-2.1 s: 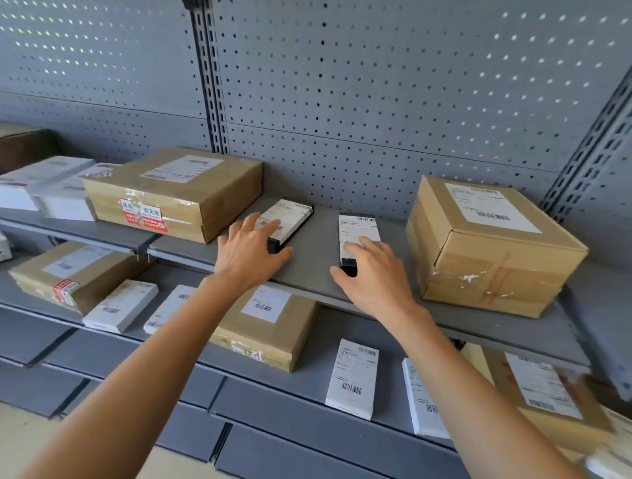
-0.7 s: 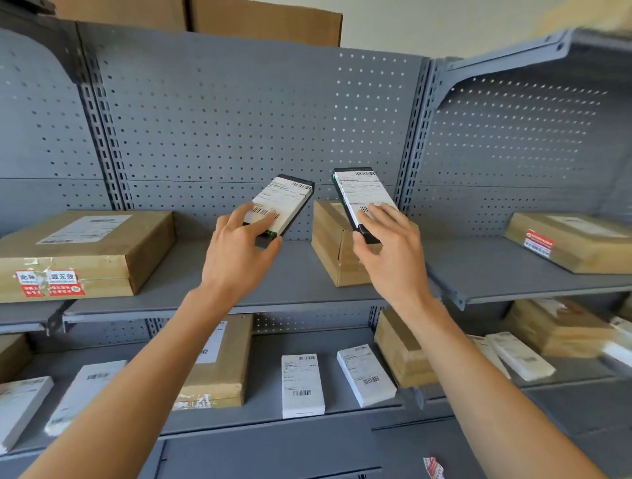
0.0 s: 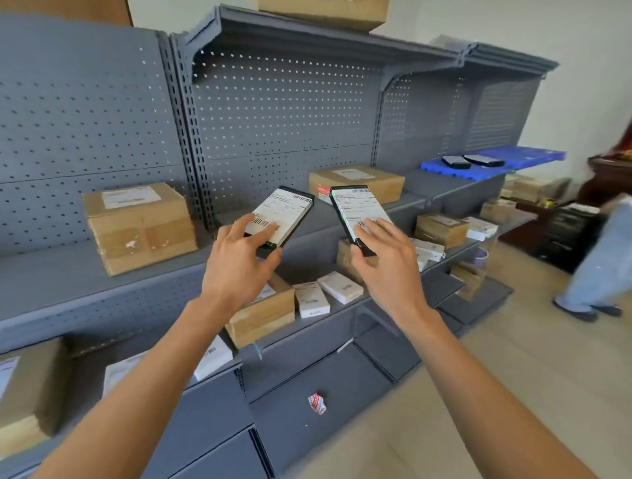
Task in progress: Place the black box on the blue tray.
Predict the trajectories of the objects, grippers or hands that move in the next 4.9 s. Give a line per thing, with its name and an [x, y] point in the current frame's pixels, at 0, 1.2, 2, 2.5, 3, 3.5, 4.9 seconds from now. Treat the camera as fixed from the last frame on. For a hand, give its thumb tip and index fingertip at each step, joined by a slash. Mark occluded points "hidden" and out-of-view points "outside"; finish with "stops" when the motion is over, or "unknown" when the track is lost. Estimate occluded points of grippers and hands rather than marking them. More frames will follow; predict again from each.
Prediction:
flat black box with white label: [279, 218] [464, 206] [532, 182] [510, 163] [484, 148] [474, 150] [486, 149]
flat black box with white label: [361, 216] [521, 213] [588, 189] [551, 167] [519, 149] [504, 149] [510, 148]
left hand: [276, 248]/[272, 224] [455, 224]/[454, 209] [525, 197]/[521, 185] [505, 176]/[501, 166] [480, 158]/[476, 151] [467, 159]/[465, 152] [478, 171]/[468, 167]
right hand: [356, 249]/[358, 229] [512, 235]/[518, 222] [578, 208]/[582, 197] [544, 182]/[546, 175] [513, 160]/[512, 157] [493, 159]/[493, 158] [491, 175]/[485, 172]

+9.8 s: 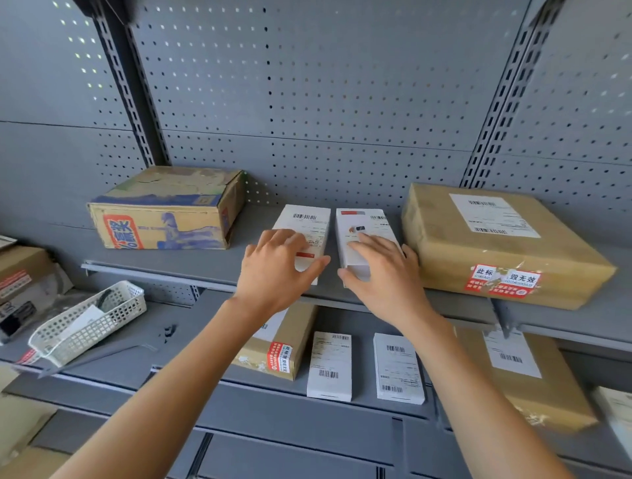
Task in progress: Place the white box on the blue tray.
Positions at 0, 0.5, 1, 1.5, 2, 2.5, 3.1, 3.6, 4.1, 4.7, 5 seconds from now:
white box with barcode label: [299, 235] [297, 246] [283, 258] [321, 268] outside outside hidden hidden hidden hidden hidden
white box with red stripe and product picture: [365, 237] [370, 251] [369, 270] [468, 307] outside hidden hidden hidden hidden hidden hidden
left hand: [326, 255]/[305, 253] [302, 273]/[294, 250] [286, 295]/[284, 261] [325, 334]/[320, 288] outside unknown
right hand: [340, 269]/[349, 245] [339, 287]/[352, 260] [340, 312]/[350, 283] [438, 381]/[461, 340] unknown

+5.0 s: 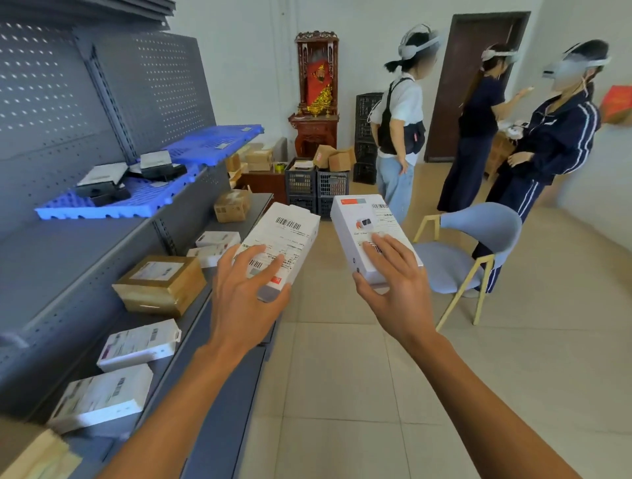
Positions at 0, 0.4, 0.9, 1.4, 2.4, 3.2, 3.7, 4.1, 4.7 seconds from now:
white box with barcode label: [278, 247] [278, 205] [267, 163] [235, 143] [171, 140] [171, 149] stops
white box with red stripe and product picture: [372, 238] [349, 191] [325, 157] [286, 134] [212, 125] [220, 132] stops
left hand: [284, 288]/[276, 257] [291, 229]/[281, 209] [277, 179]/[270, 165] [250, 153]/[241, 142] [196, 136]/[182, 132] [216, 144]/[202, 138] [244, 173]/[238, 174] [244, 215]/[238, 215] [238, 247]/[226, 245]
right hand: [358, 274]/[368, 243] [341, 218]/[347, 195] [319, 177]/[322, 160] [285, 150]/[285, 137] [215, 133]/[209, 127] [226, 139]/[217, 131] [250, 171]/[242, 168] [251, 209]/[243, 210] [244, 240]/[232, 238]

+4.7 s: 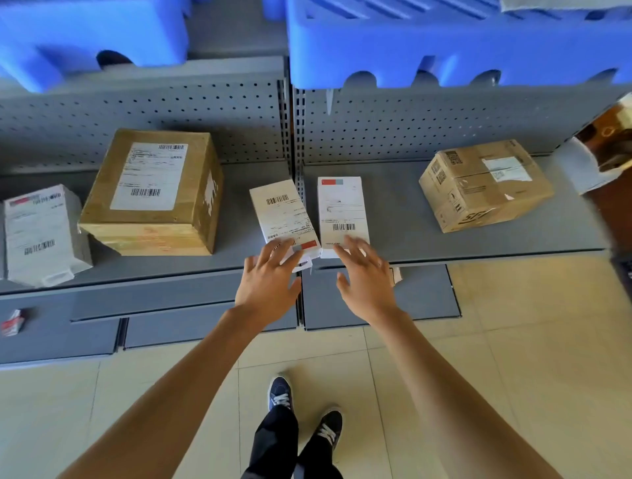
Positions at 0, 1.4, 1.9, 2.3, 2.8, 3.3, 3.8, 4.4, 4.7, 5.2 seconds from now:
white box with barcode label and red corner: [284, 219] [271, 230] [282, 262] [308, 326] outside hidden outside outside outside outside
white box with red and grey stripe: [343, 214] [347, 234] [362, 259] [441, 305] outside outside outside outside outside outside
left hand: [299, 277]/[300, 247] [287, 273]/[278, 237] [289, 317]/[286, 278] [332, 435]/[324, 384] unknown
right hand: [342, 273]/[337, 246] [327, 275]/[339, 244] [351, 309]/[360, 275] [471, 437]/[472, 364] unknown

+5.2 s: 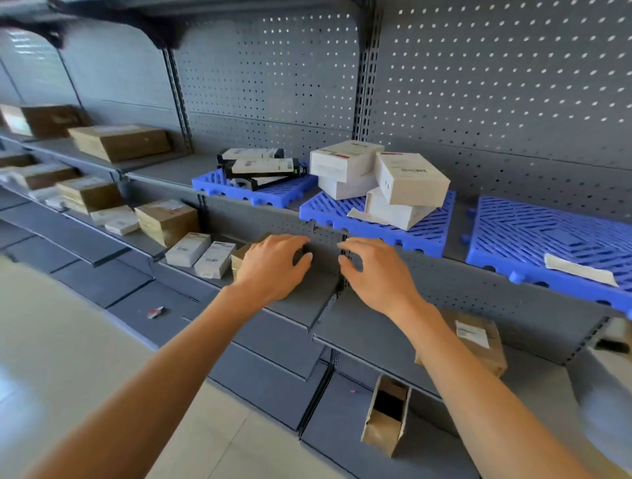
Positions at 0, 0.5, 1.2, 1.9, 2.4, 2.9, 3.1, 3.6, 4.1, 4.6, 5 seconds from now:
white box with red stripe and shipping label: [188, 249] [188, 249] [188, 249] [188, 249] [188, 249] [188, 249] [185, 252] [181, 253] [160, 258] [130, 261] [126, 228]
white box with red stripe and shipping label: [215, 259] [215, 259] [215, 259] [215, 259] [215, 259] [215, 259] [214, 263] [205, 270] [184, 275] [145, 291] [140, 283]
left hand: [310, 252]/[309, 242] [196, 291]/[195, 282] [79, 295]/[83, 286] [149, 266]/[153, 262] [180, 254]/[187, 245] [182, 263]/[187, 254] [178, 266]/[185, 254] [166, 267]/[175, 259] [137, 276]/[150, 265] [88, 283]/[111, 272] [75, 254]/[104, 240]
right hand: [342, 257]/[339, 241] [230, 289]/[230, 276] [126, 291]/[130, 284] [180, 267]/[184, 266] [196, 268]/[207, 258] [192, 268]/[210, 256] [189, 273]/[209, 260] [179, 279]/[198, 268] [151, 286]/[174, 275] [96, 301]/[127, 289] [79, 288]/[116, 279]

